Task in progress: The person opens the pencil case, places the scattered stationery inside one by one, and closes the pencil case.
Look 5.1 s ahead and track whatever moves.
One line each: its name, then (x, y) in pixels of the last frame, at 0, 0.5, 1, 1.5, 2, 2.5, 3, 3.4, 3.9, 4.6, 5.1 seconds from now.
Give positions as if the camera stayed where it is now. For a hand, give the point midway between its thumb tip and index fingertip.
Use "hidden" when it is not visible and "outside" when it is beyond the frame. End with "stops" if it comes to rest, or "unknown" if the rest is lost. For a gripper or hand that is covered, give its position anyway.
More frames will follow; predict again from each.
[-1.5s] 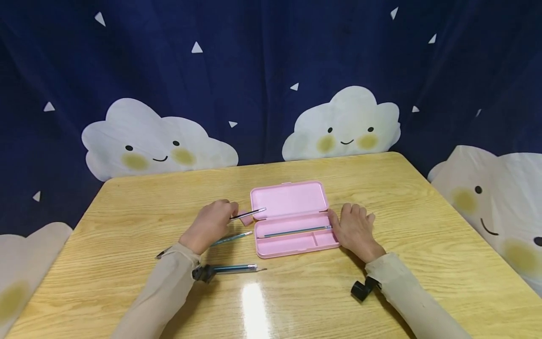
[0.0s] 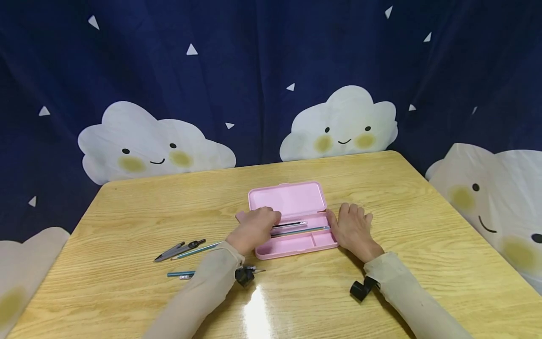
black pencil with eraser tip: (278, 225) (294, 227) (300, 227) (300, 227) (299, 227) (295, 227) stops
left hand: (273, 227) (289, 228) (298, 228) (298, 229) (296, 228) (292, 225) (280, 224) (257, 225) (229, 232) (211, 248) (209, 250)

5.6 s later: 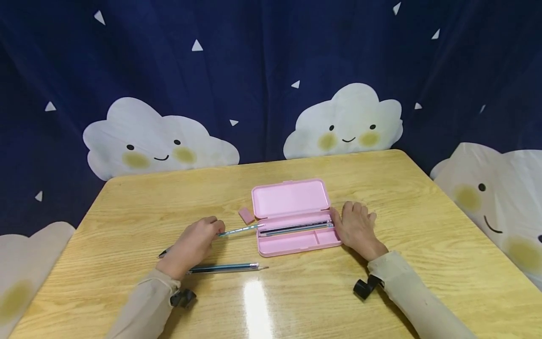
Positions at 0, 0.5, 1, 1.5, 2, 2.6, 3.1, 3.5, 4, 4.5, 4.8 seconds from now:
teal patterned pencil: (226, 234) (261, 225) (286, 226) (296, 223) stops
left hand: (220, 235) (254, 224) (275, 227) (286, 225) (290, 223) (292, 225) (288, 226) (282, 227) (265, 227) (234, 229) (220, 232)

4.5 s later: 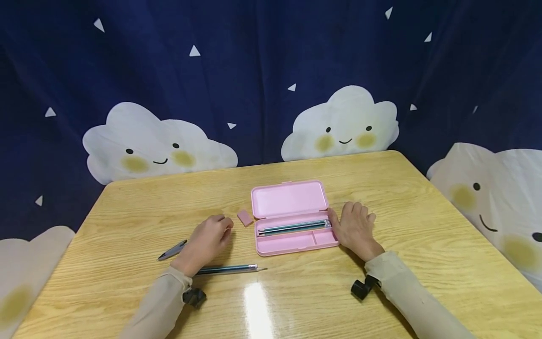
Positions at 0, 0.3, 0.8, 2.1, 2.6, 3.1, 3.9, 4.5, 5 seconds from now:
gray drawing compass: (175, 250) (175, 250) (195, 241) (208, 239) (245, 234) (286, 236) (303, 243) stops
left hand: (233, 230) (219, 234) (202, 240) (207, 239) (241, 233) (277, 239) (294, 245) stops

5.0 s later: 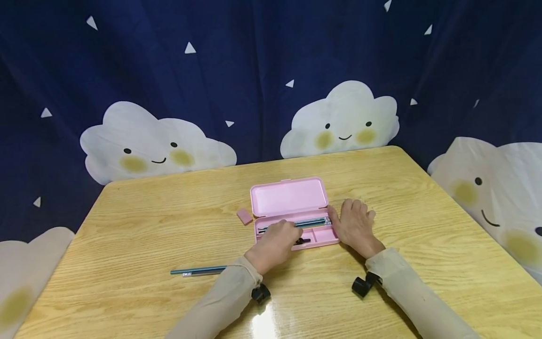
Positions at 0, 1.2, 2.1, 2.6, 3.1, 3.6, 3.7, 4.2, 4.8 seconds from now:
gray drawing compass: (299, 242) (284, 242) stops
pink eraser: (245, 217) (245, 217) (246, 216) (247, 215) (243, 216) (244, 216) (245, 218) (257, 218) (286, 219)
left hand: (295, 240) (255, 212) (249, 214) (250, 214) (247, 215) (245, 217) (247, 218) (259, 219) (281, 226)

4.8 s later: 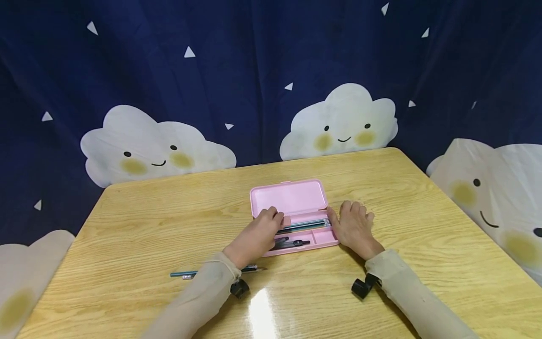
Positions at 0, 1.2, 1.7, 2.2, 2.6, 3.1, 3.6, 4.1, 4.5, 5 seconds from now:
pink eraser: (285, 221) hidden hidden hidden (326, 238) stops
dark sharpened pencil: (189, 277) (189, 277) (189, 277) (189, 277) (189, 277) (189, 277) (189, 277) (189, 277) (223, 271) (218, 265)
teal pencil with eraser tip: (189, 272) (189, 272) (189, 272) (189, 272) (189, 272) (189, 272) (189, 272) (189, 272) (213, 269) (210, 263)
left hand: (280, 228) (324, 240) (323, 240) (323, 237) (322, 236) (312, 236) (270, 237) (225, 263) (221, 269) (217, 265)

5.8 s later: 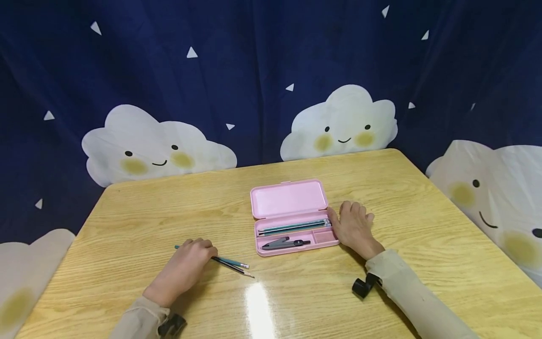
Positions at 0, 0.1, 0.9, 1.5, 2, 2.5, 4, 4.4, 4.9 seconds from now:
dark sharpened pencil: (218, 260) (218, 259) (220, 255) (235, 245) (252, 232) (267, 221) (284, 221) (290, 221) (295, 222)
left hand: (213, 258) (214, 257) (218, 256) (232, 246) (248, 232) (262, 224) (277, 223) (283, 223) (287, 224)

